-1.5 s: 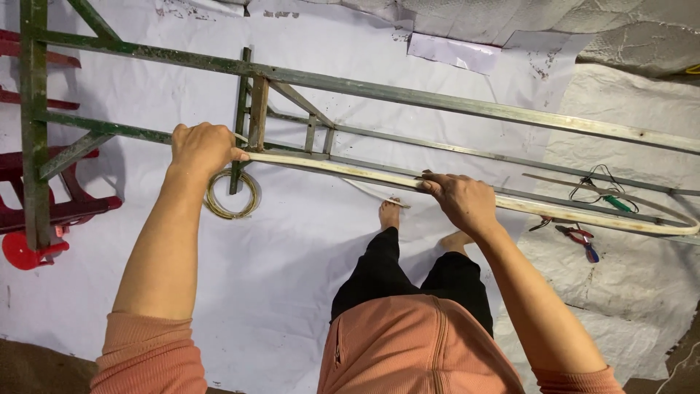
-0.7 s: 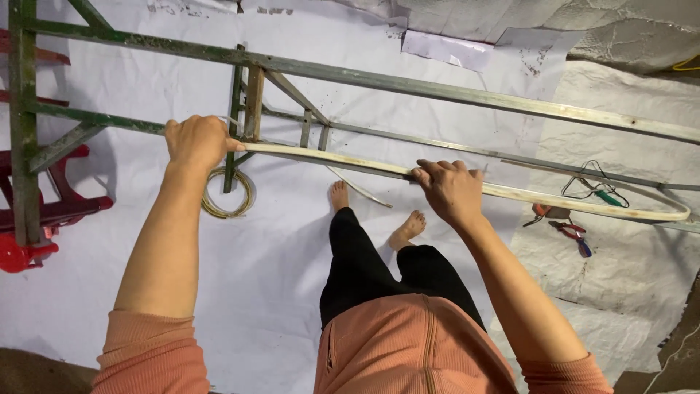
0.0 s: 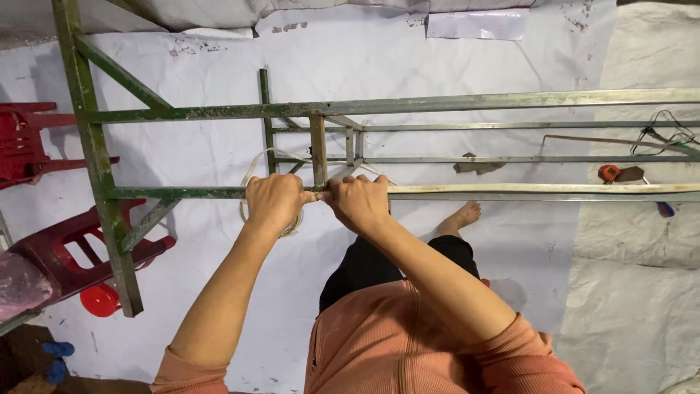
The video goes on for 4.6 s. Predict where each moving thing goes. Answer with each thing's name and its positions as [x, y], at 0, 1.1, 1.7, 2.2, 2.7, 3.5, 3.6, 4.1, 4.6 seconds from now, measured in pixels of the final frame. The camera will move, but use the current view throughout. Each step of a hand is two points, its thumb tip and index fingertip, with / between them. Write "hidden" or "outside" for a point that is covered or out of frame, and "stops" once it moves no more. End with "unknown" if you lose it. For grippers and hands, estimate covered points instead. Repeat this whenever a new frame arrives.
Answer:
long flat cream-white strip: [319, 196] [318, 196] [311, 197] [313, 199] [327, 194] [348, 193] [350, 192] [348, 192] [354, 194]
left hand: [313, 196]/[299, 200] [194, 218]/[153, 226] [101, 223]/[83, 225] [282, 194]/[268, 189] [322, 204]/[314, 178] [321, 205]/[313, 186] [321, 204]/[313, 185] [314, 204]/[308, 180] [311, 206]/[302, 181]
right hand: [328, 194]/[335, 190] [326, 191]/[345, 195] [326, 193]/[345, 197] [330, 197]/[340, 189] [331, 195]/[341, 191] [448, 193]/[461, 185] [454, 189]/[466, 182] [588, 179]/[591, 173] [633, 212]/[657, 228]

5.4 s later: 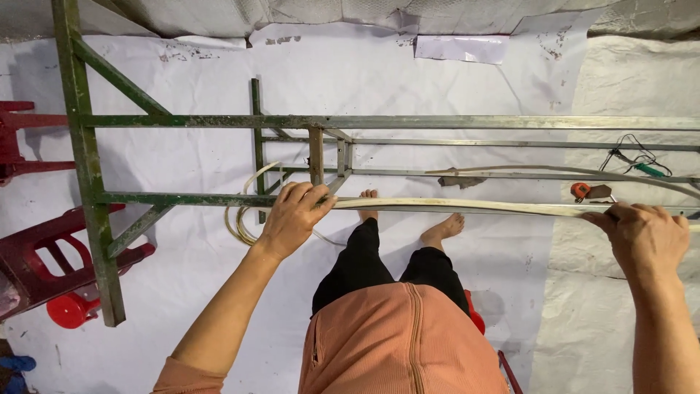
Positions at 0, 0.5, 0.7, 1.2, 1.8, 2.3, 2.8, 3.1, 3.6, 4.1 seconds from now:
long flat cream-white strip: [361, 202] [365, 207] [368, 206] [376, 226] [364, 218] [362, 130] [363, 125] [363, 123] [360, 125] [346, 152]
left hand: [319, 210]/[333, 197] [323, 212]/[339, 198] [322, 211]/[341, 198] [349, 234]/[357, 226] [334, 219]/[325, 221] [320, 133]/[314, 134] [321, 127]/[316, 124] [319, 130]/[317, 122] [320, 133]/[317, 124] [310, 176]/[309, 158]
right hand: [585, 219]/[618, 221] [588, 217]/[620, 217] [590, 217]/[619, 214] [438, 221]/[445, 218] [437, 222]/[443, 222] [489, 151]/[498, 157] [489, 130]/[503, 132] [488, 128]/[503, 128] [491, 126]/[504, 124] [476, 137]/[484, 128]

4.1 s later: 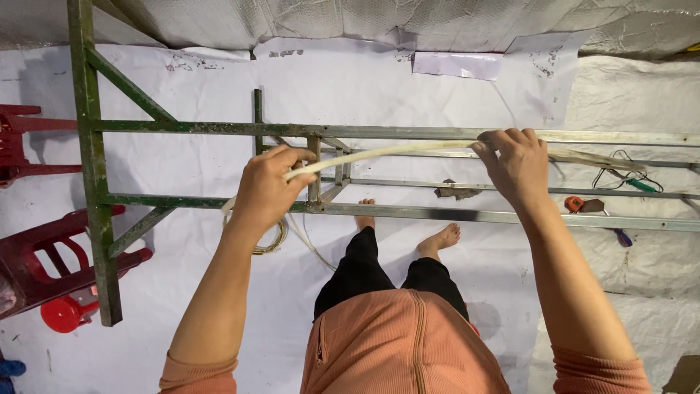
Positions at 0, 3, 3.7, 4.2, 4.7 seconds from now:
long flat cream-white strip: [350, 158] [275, 190] [227, 149] [204, 184] [205, 206]
left hand: [316, 178]/[315, 161] [265, 164]/[268, 161] [357, 166]/[335, 128] [211, 180]/[205, 151] [219, 212]/[210, 193]
right hand: [473, 148]/[480, 140] outside [627, 174]/[609, 169] [631, 173]/[615, 167] [616, 182]/[600, 174]

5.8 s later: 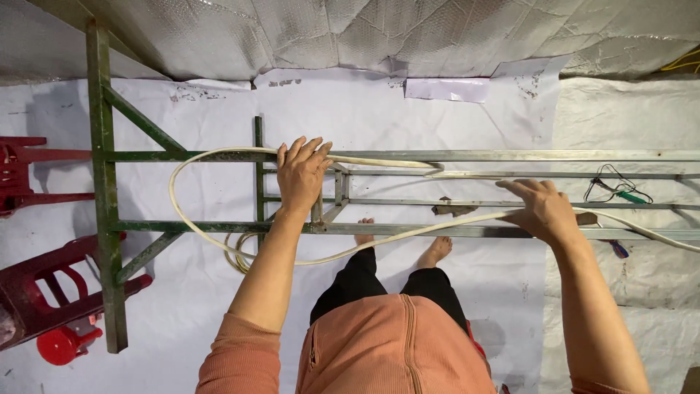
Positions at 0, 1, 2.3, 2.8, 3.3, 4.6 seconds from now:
long flat cream-white strip: [186, 221] [191, 228] [190, 223] [177, 232] [178, 229] [165, 267]
left hand: [330, 163]/[330, 145] [312, 168]/[306, 150] [289, 163]/[284, 146] [290, 162]/[284, 147] [292, 163]/[287, 147] [316, 296]/[323, 292]
right hand: [508, 219]/[501, 182] [507, 230]/[515, 225] [501, 237]/[501, 230] [490, 240]/[489, 242] [479, 246]/[488, 265] [477, 260]/[491, 273]

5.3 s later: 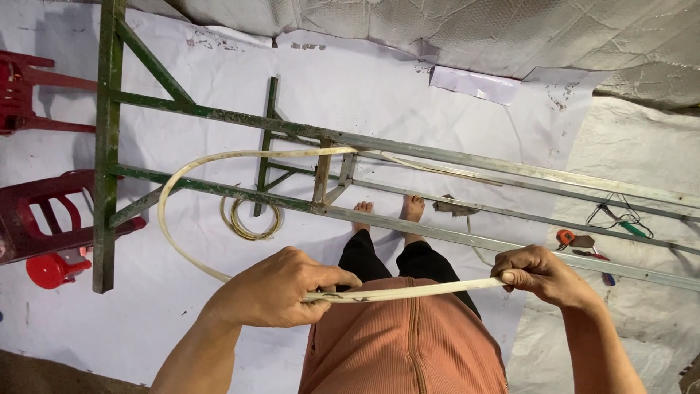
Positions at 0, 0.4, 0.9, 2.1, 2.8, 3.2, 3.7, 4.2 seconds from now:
long flat cream-white strip: [175, 247] [173, 247] [177, 233] [180, 219] [177, 220] [186, 209] [173, 203] [161, 203]
left hand: [318, 303]/[354, 289] [320, 300]/[355, 280] [344, 256]/[348, 255] [340, 307]/[341, 299] [340, 306]/[343, 301] [319, 286]/[312, 286] [285, 273]/[278, 274] [254, 261]/[248, 265]
right hand: [500, 278]/[508, 290] [501, 279]/[505, 291] [490, 284]/[491, 284] [489, 310]/[487, 313] [483, 304]/[482, 304] [479, 315]/[477, 321] [484, 316]/[481, 323] [493, 316]/[485, 319]

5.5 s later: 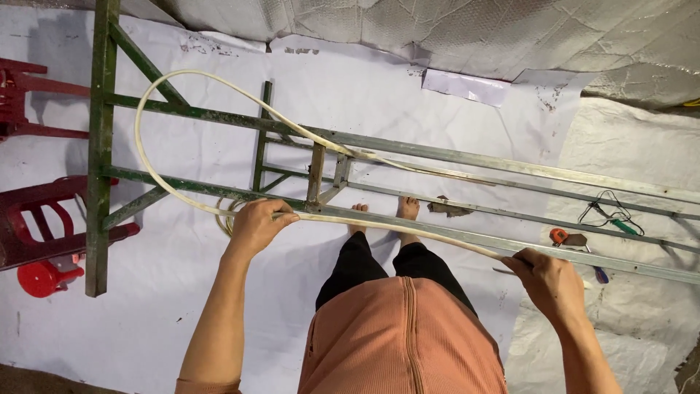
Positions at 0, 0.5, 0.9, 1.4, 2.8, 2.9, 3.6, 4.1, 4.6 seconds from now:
long flat cream-white strip: [159, 181] [179, 179] [185, 178] [186, 178] [198, 182] [200, 183] [192, 178] [194, 184] [202, 189]
left hand: [297, 219]/[287, 218] [303, 214]/[297, 209] [307, 218]/[304, 211] [357, 218]/[336, 187] [361, 207]/[330, 178] [362, 207]/[330, 177] [360, 203]/[328, 175] [355, 204]/[322, 174] [351, 201]/[318, 171]
right hand: [505, 259]/[515, 265] [501, 248]/[514, 252] [501, 248]/[514, 251] [500, 248]/[514, 252] [597, 259]/[627, 267] [597, 259]/[624, 258] [585, 260]/[624, 253] [565, 259]/[608, 286] [570, 255]/[610, 262]

